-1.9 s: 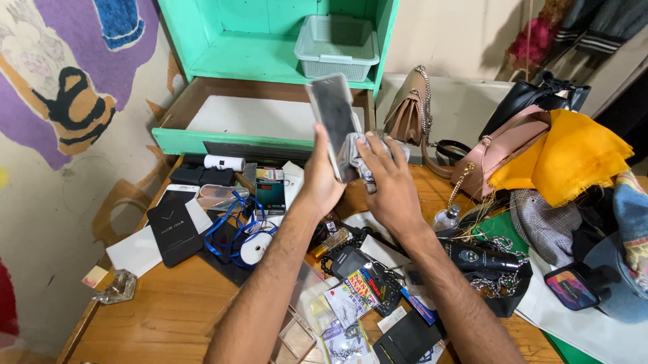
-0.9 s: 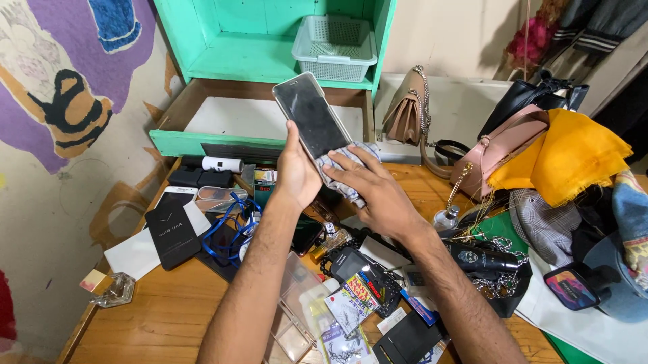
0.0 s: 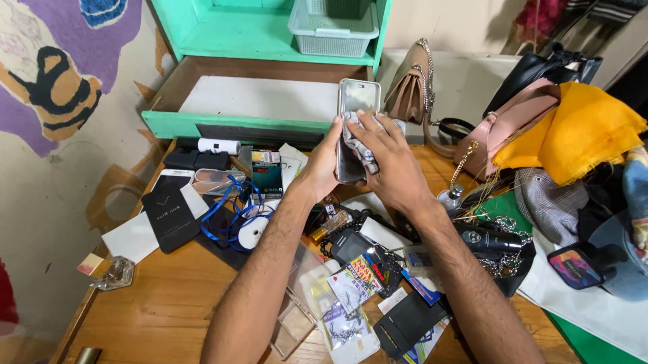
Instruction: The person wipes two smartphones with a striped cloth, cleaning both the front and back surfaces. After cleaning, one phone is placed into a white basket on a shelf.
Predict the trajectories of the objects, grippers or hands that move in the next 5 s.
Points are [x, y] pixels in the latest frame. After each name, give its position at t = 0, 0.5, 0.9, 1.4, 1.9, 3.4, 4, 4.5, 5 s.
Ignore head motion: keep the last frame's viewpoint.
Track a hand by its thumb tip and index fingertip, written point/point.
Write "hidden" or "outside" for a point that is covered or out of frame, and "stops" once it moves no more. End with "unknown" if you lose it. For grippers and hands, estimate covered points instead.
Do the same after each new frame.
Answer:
phone in a glossy silver flip case: [355, 129] [368, 139] [342, 108] [333, 95] [327, 98] [354, 101] [351, 97] [345, 90] [341, 106]
striped grey-white cloth: [367, 140] [386, 126] [349, 151] [372, 140] [341, 146] [375, 134] [372, 127] [361, 134] [362, 111]
left hand: [345, 111]/[367, 128] [364, 127]/[381, 128] [322, 111]/[359, 116] [309, 98]/[340, 87] [310, 109]/[326, 111] [341, 118]/[351, 112] [337, 114]/[343, 110] [322, 95]/[337, 101] [316, 101]/[362, 89]
right hand: [354, 156]/[349, 124] [384, 142]/[388, 97] [349, 177]/[341, 127] [363, 155]/[361, 118] [341, 160]/[334, 119] [388, 163]/[373, 122] [366, 142]/[365, 110] [358, 153]/[345, 125] [349, 127]/[353, 90]

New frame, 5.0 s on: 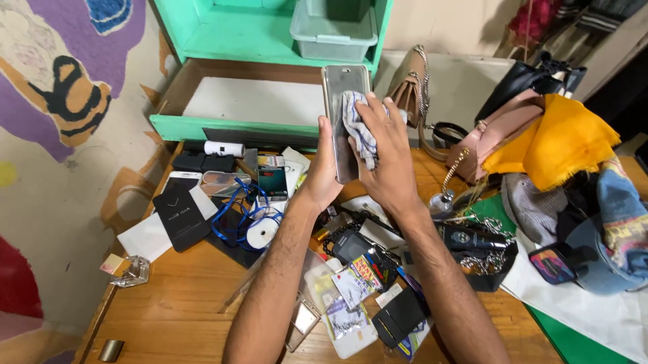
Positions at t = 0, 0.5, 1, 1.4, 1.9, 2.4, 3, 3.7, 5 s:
phone in a glossy silver flip case: [345, 119] [364, 137] [342, 126] [366, 158] [336, 121] [344, 131] [346, 120] [341, 116] [357, 144]
striped grey-white cloth: [364, 124] [381, 134] [350, 153] [387, 131] [346, 154] [351, 154] [367, 139] [368, 140] [391, 138]
left hand: [323, 115]/[365, 102] [362, 109]/[391, 116] [357, 122]/[355, 126] [350, 129]/[355, 135] [321, 121]/[334, 137] [337, 127]/[345, 141] [327, 122]/[343, 128] [321, 125]/[332, 126] [380, 190]/[326, 124]
right hand: [352, 139]/[357, 106] [381, 153]/[372, 114] [352, 173]/[339, 137] [381, 143]/[385, 113] [336, 169]/[336, 134] [342, 168]/[345, 137] [370, 155]/[366, 121] [365, 153]/[364, 120] [365, 151]/[384, 119]

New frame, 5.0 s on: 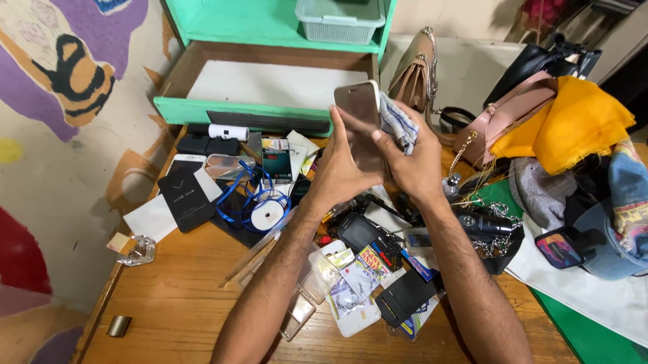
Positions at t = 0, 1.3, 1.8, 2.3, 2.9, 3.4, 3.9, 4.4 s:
phone in a glossy silver flip case: [363, 127] [375, 122] [371, 128] [361, 123] [308, 98] [345, 110] [362, 110] [331, 99]
striped grey-white cloth: [398, 121] [414, 114] [442, 106] [390, 117] [337, 145] [362, 142] stops
left hand: [385, 174]/[332, 107] [384, 184]/[358, 92] [338, 131]/[347, 121] [341, 122]/[350, 117] [244, 97]/[263, 75] [319, 121]/[349, 112] [319, 120]/[366, 112] [278, 113]/[327, 95]
right hand: [371, 134]/[391, 102] [387, 124]/[410, 91] [422, 124]/[444, 89] [392, 138]/[390, 99] [343, 188]/[315, 154] [348, 161]/[352, 128] [346, 167]/[341, 134] [344, 163]/[342, 131]

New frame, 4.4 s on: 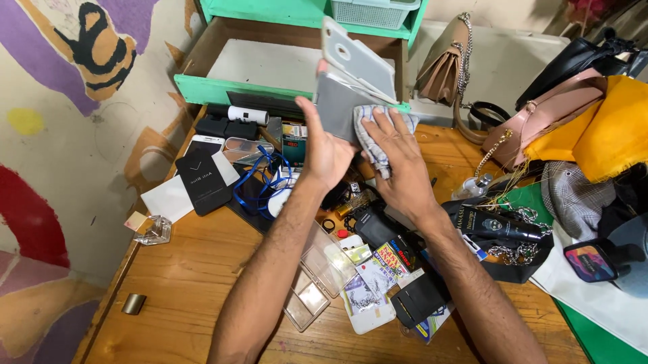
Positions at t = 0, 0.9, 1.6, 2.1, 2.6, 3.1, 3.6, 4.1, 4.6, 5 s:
phone in a glossy silver flip case: [352, 86] [379, 95] [377, 91] [378, 111] [393, 130] [380, 130] [380, 117] [394, 138] [384, 145] [389, 177]
striped grey-white cloth: [381, 133] [391, 137] [381, 141] [457, 113] [417, 130] [423, 119] [389, 136] [395, 145] [408, 140] [406, 140]
left hand: [295, 97]/[348, 81] [342, 107]/[389, 101] [317, 91]/[372, 81] [312, 90]/[357, 73] [339, 112]/[381, 115] [352, 94]/[380, 110] [343, 107]/[378, 100] [372, 113]/[383, 104] [367, 115]/[371, 101] [393, 127]/[399, 114]
right hand: [361, 154]/[362, 121] [372, 160]/[372, 124] [366, 168]/[359, 137] [465, 111]/[477, 81] [400, 149]/[403, 114] [422, 158]/[402, 114] [387, 181]/[355, 142] [385, 168]/[360, 144] [418, 159]/[399, 125] [419, 148]/[404, 118]

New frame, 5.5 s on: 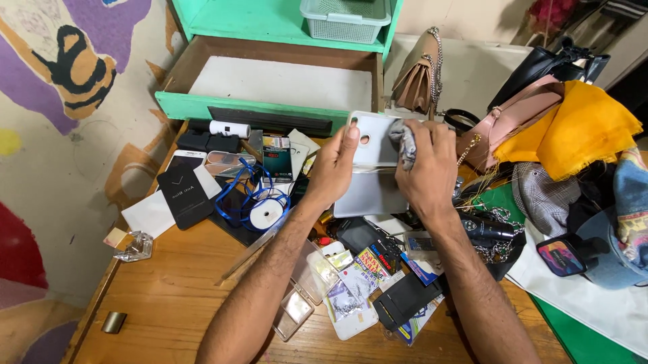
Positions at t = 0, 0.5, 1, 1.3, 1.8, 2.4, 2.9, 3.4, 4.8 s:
phone in a glossy silver flip case: [375, 168] [371, 186] [370, 190] [371, 188] [377, 188] [375, 158] [363, 154] [370, 162] [377, 150]
striped grey-white cloth: [406, 144] [384, 156] [386, 157] [391, 155] [378, 163] [361, 176] [375, 164] [382, 151] [405, 142]
left hand: [358, 130]/[364, 122] [368, 138]/[377, 131] [369, 137]/[380, 131] [368, 139]/[379, 129] [350, 136]/[366, 154] [340, 124]/[348, 134] [328, 120]/[340, 129] [346, 133]/[359, 132] [347, 138]/[347, 119]
right hand: [412, 150]/[407, 122] [382, 150]/[376, 131] [379, 157]/[376, 135] [379, 157]/[375, 132] [386, 176]/[361, 153] [370, 197]/[342, 164] [381, 191]/[356, 163] [386, 160]/[373, 139] [406, 154]/[407, 129]

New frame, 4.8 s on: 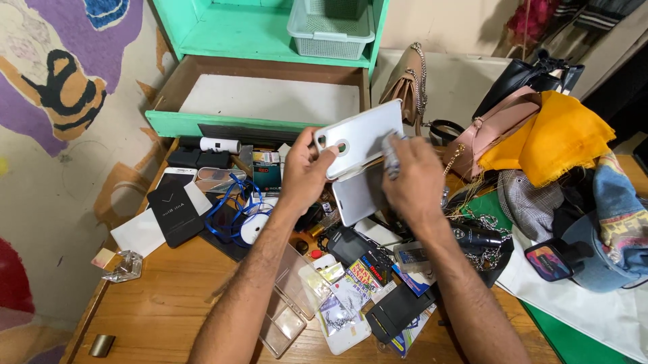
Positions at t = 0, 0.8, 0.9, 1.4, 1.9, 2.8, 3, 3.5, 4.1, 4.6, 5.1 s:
phone in a glossy silver flip case: [364, 162] [367, 146] [369, 145] [369, 145] [356, 168] [351, 144] [320, 146] [307, 152] [332, 155] [380, 181] [314, 145]
striped grey-white cloth: [392, 153] [348, 187] [352, 183] [350, 184] [422, 160] [391, 167] [360, 185] [345, 208] [355, 183] [409, 158] [345, 196]
left hand: [335, 151]/[334, 132] [337, 152]/[337, 137] [337, 151]/[338, 137] [337, 150]/[339, 132] [325, 149]/[325, 130] [320, 162]/[323, 151] [291, 138]/[309, 133] [299, 125]/[311, 131] [331, 140]/[312, 122] [392, 172]/[367, 128] [330, 135]/[291, 108]
right hand: [394, 164]/[393, 141] [343, 196]/[337, 174] [353, 189]/[346, 166] [352, 193]/[343, 173] [414, 140]/[422, 127] [376, 166]/[374, 147] [352, 189]/[343, 170] [332, 216]/[320, 204] [345, 177]/[342, 140] [411, 138]/[414, 116] [327, 178]/[333, 154]

